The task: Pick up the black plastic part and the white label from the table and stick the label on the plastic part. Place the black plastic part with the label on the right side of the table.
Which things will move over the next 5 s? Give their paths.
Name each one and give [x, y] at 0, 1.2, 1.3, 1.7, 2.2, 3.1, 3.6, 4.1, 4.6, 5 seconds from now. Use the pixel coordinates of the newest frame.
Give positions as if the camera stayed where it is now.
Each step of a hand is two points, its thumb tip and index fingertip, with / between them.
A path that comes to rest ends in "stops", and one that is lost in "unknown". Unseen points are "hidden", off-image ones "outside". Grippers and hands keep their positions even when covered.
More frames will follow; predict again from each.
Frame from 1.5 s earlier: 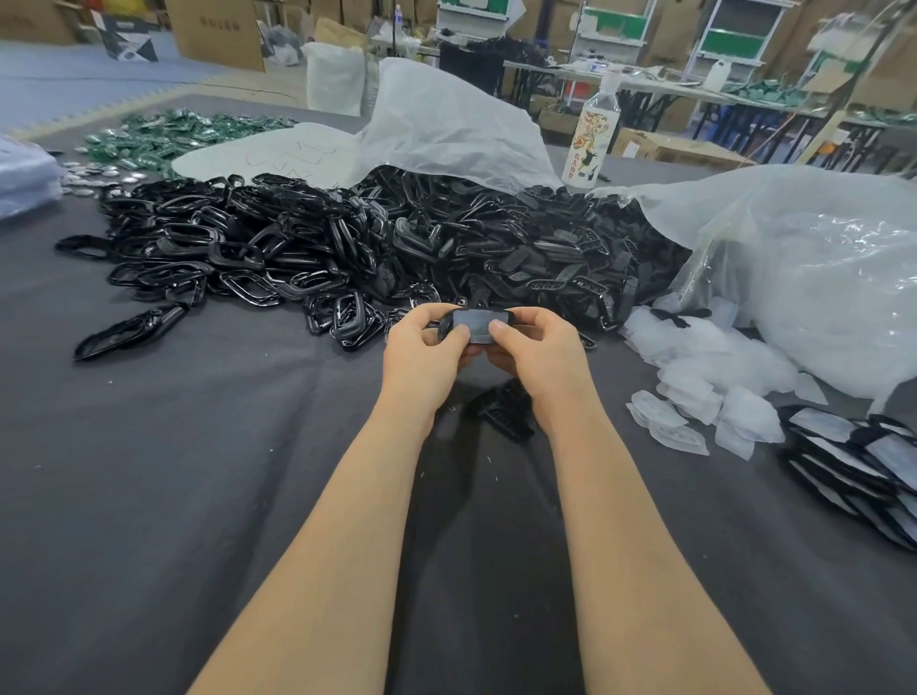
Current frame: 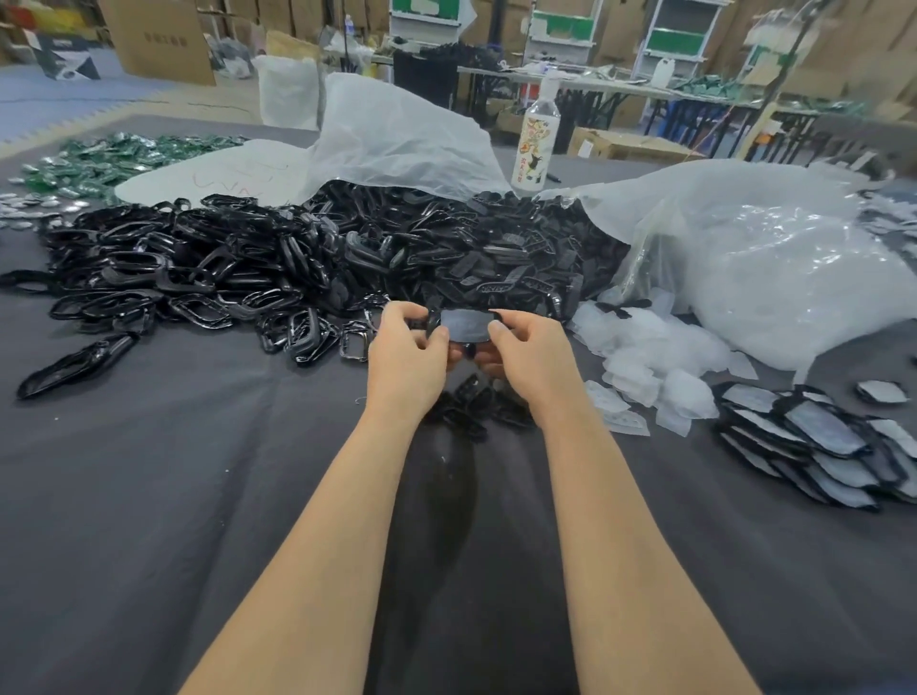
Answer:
black plastic part with white label: [467, 325] [824, 423] stops
glossy black plastic frame: hidden hidden hidden hidden [377, 333] [414, 327] [436, 325] [437, 334] stops
black plastic insert: hidden hidden hidden hidden [487, 346] [451, 321] [444, 325] [444, 333] stops
left hand: [439, 327]/[432, 313] [600, 324]/[598, 315] [518, 319]/[520, 309] [357, 326]/[355, 313] [365, 326]/[372, 320] [400, 324]/[414, 309] [426, 329]/[432, 310] [433, 335]/[434, 321] [426, 336]/[426, 323] [424, 333]/[423, 320]
right hand: [494, 325]/[471, 326] [633, 335]/[621, 336] [551, 330]/[537, 324] [405, 349]/[413, 349] [464, 340]/[480, 315] [463, 320]/[458, 303] [464, 315]/[469, 310] [456, 325]/[457, 326] [557, 336]/[593, 323] [543, 353]/[540, 326]

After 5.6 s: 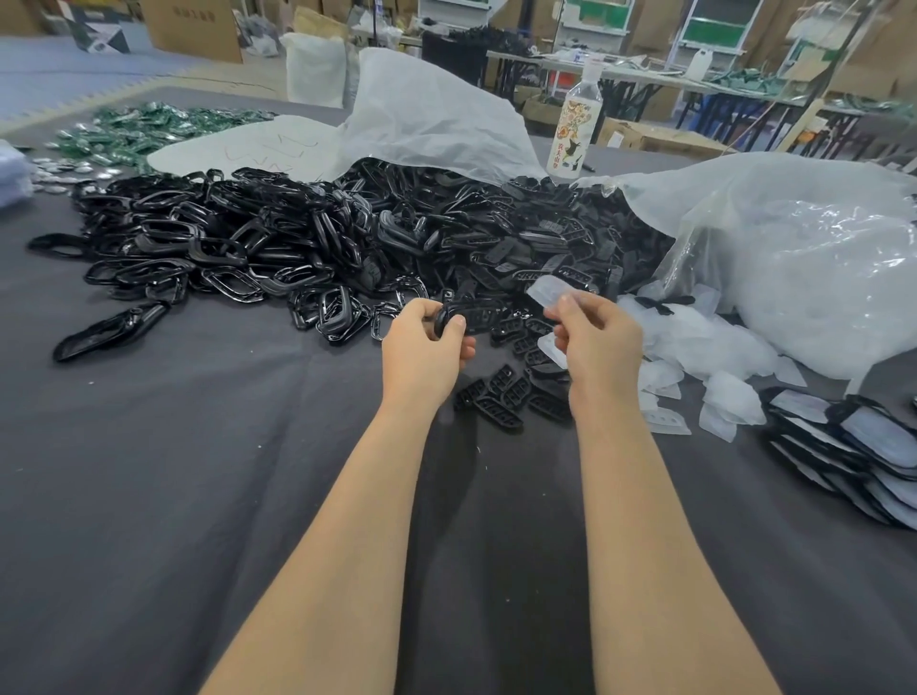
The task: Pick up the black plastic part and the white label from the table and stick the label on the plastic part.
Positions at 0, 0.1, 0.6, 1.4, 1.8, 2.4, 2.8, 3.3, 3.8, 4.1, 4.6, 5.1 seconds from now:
glossy black plastic frame: [463, 317] [462, 316] [462, 315] [465, 314] [467, 310] [479, 308] [486, 309] [486, 312] [492, 317] [495, 318] [486, 317] [481, 317]
translucent white label: [550, 292] [529, 289] [509, 293] [530, 308] [484, 307] [486, 308] [493, 309] [487, 312] [492, 320] [494, 321] [489, 317] [482, 316]
left hand: [453, 314]/[447, 308] [451, 313]/[447, 308] [450, 314]/[448, 308] [448, 315]/[444, 304] [452, 316]/[452, 303] [473, 313]/[481, 304] [472, 313]/[482, 301] [471, 313]/[476, 308] [481, 320]/[492, 315] [483, 318]/[492, 314] [470, 316]/[479, 309] [469, 324]/[469, 306]
right hand: [566, 301]/[556, 297] [540, 301]/[537, 295] [503, 309]/[506, 278] [532, 307]/[549, 289] [503, 299]/[503, 296] [504, 299]/[508, 299] [511, 295]/[535, 277] [504, 299]/[522, 282] [495, 313]/[494, 309] [491, 312]/[495, 308] [514, 311]/[499, 301] [497, 324]/[499, 314]

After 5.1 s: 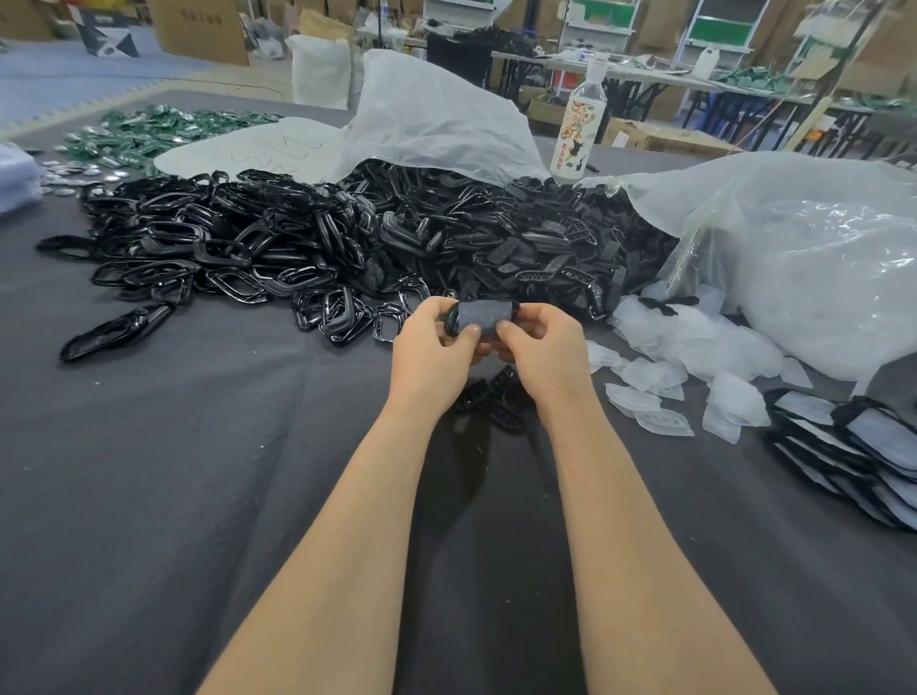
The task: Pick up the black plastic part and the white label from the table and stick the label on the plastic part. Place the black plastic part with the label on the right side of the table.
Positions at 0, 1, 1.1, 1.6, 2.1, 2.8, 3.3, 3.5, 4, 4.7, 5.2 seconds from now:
glossy black plastic frame: [481, 318] [490, 324] [489, 325] [486, 326] [484, 328] [850, 407] [852, 424] stops
translucent white label: [483, 317] [490, 324] [489, 325] [487, 326] [485, 328] [858, 409] [856, 424] stops
glossy black plastic frame: hidden hidden hidden hidden hidden hidden hidden hidden [411, 295] [429, 309] [444, 312]
left hand: [470, 325]/[470, 307] [473, 315]/[479, 307] [468, 314]/[479, 305] [457, 313]/[472, 311] [465, 326]/[472, 323] [827, 378]/[798, 370] [800, 369]/[778, 356] [661, 316]/[662, 306] [380, 312]/[391, 294] [429, 294]/[415, 288] [430, 301]/[437, 306]
right hand: [498, 325]/[500, 315] [502, 315]/[500, 310] [501, 316]/[496, 312] [509, 321]/[496, 314] [505, 325]/[500, 320] [912, 419]/[911, 421] [869, 399]/[886, 396] [700, 328]/[696, 330] [454, 343]/[450, 319] [463, 314]/[456, 299] [516, 305]/[513, 287]

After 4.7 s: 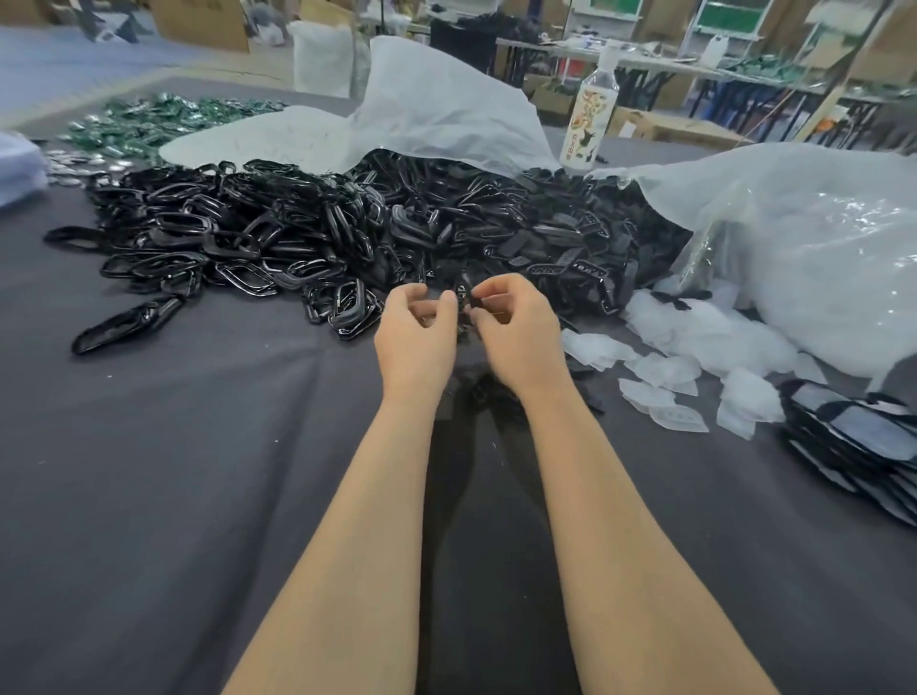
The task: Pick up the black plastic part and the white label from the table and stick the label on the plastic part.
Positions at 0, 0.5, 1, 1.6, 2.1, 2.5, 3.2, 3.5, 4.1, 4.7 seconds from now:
glossy black plastic frame: [441, 304] [457, 307] [420, 295] [428, 293] [449, 300] [476, 304] [499, 303] [494, 310] [473, 310] [478, 313]
black plastic insert: hidden hidden hidden hidden [536, 292] [497, 300] [504, 303] [499, 310] [481, 310] [485, 313]
translucent white label: hidden hidden hidden hidden hidden hidden hidden hidden [569, 344] [544, 297]
left hand: [442, 289]/[427, 283] [443, 296]/[451, 301] [404, 298]/[401, 287] [412, 302]/[411, 287] [433, 304]/[435, 289] [466, 302]/[473, 291] [484, 305]/[488, 291] [486, 305]/[483, 301] [459, 306]/[456, 299] [466, 310]/[465, 306]
right hand: [476, 309]/[470, 294] [530, 300]/[527, 283] [502, 343]/[486, 315] [496, 342]/[488, 317] [531, 300]/[539, 289] [526, 292]/[515, 283] [521, 300]/[529, 290] [515, 304]/[523, 297] [570, 334]/[577, 331] [537, 306]/[545, 292]

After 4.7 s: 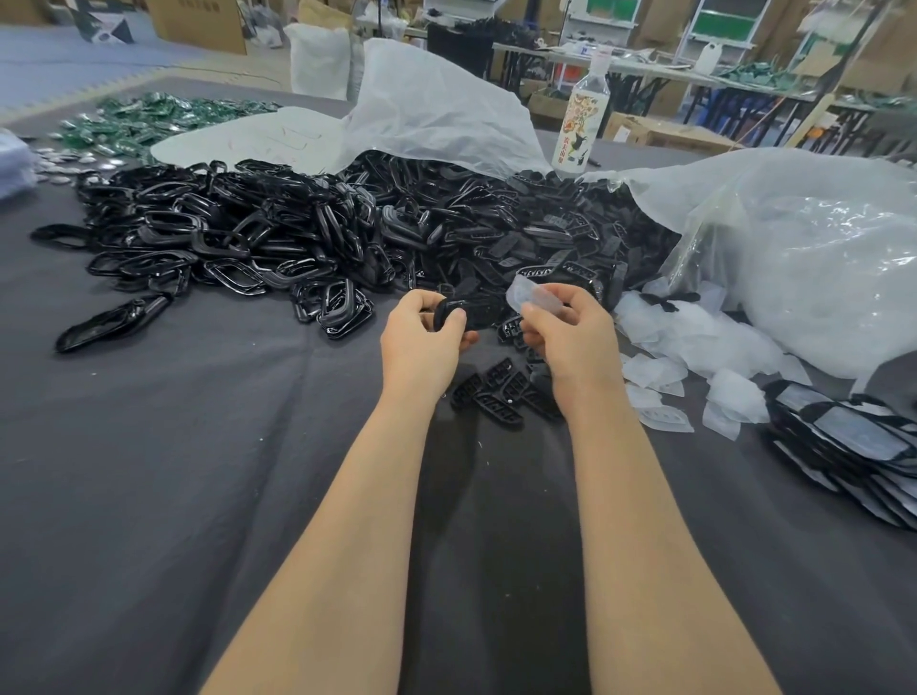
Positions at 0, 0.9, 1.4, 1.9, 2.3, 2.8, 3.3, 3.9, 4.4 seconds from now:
glossy black plastic frame: [466, 312] [458, 306] [476, 300] [464, 305] [475, 304] [485, 305] stops
translucent white label: [532, 297] [536, 296] [492, 303] [513, 287] [485, 301] [490, 305] stops
left hand: [454, 309]/[452, 305] [444, 302]/[443, 293] [464, 303]/[464, 292] [449, 304]/[450, 290] [446, 307]/[468, 290] [455, 299]/[479, 289] [473, 308]/[474, 290] stops
right hand: [524, 306]/[532, 292] [552, 295]/[551, 295] [496, 306]/[508, 284] [530, 290]/[529, 287] [506, 296]/[506, 294] [514, 293]/[514, 293] [507, 298]/[511, 287] [515, 300]/[507, 289] [511, 303]/[513, 295]

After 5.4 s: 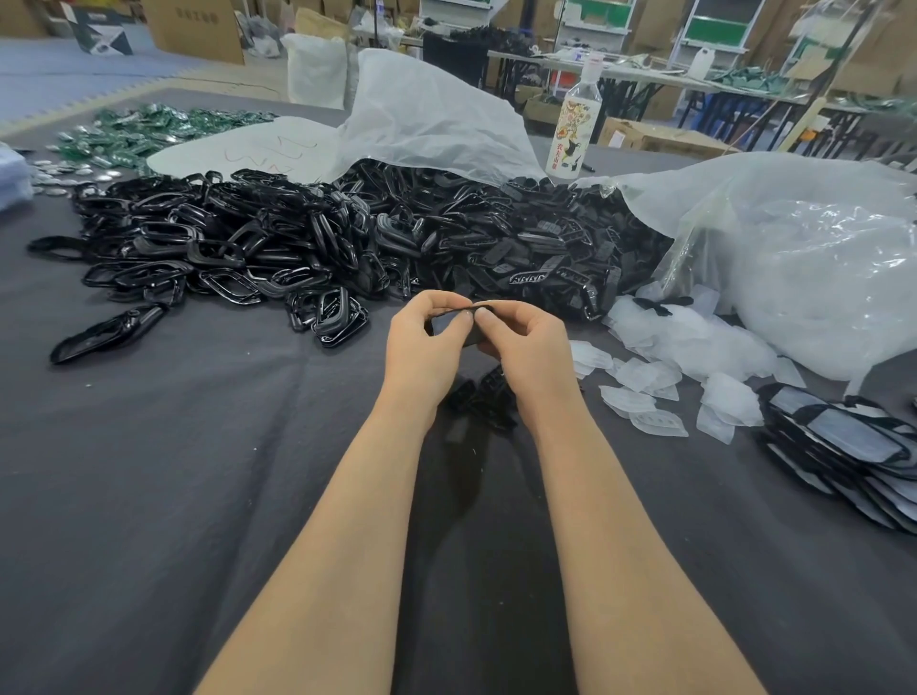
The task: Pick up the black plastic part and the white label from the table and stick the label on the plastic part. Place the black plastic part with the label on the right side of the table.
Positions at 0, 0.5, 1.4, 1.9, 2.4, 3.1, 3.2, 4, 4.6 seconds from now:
glossy black plastic frame: [464, 324] [464, 326] [477, 324] [482, 326] [480, 324] [717, 327] [789, 355] [852, 430] [852, 430]
translucent white label: [468, 327] [468, 329] [481, 324] [483, 326] [481, 324] [723, 328] [798, 357] [855, 431] [855, 431]
left hand: [464, 314]/[473, 305] [461, 317]/[475, 306] [464, 315]/[470, 309] [470, 327]/[467, 300] [451, 329]/[463, 300] [693, 327]/[690, 310] [769, 348]/[770, 335] [650, 325]/[649, 312] [375, 313]/[378, 299]
right hand: [479, 314]/[469, 306] [478, 320]/[476, 312] [501, 311]/[493, 309] [502, 323]/[502, 313] [497, 328]/[495, 313] [730, 347]/[743, 320] [827, 372]/[827, 359] [689, 334]/[680, 329] [438, 334]/[438, 333]

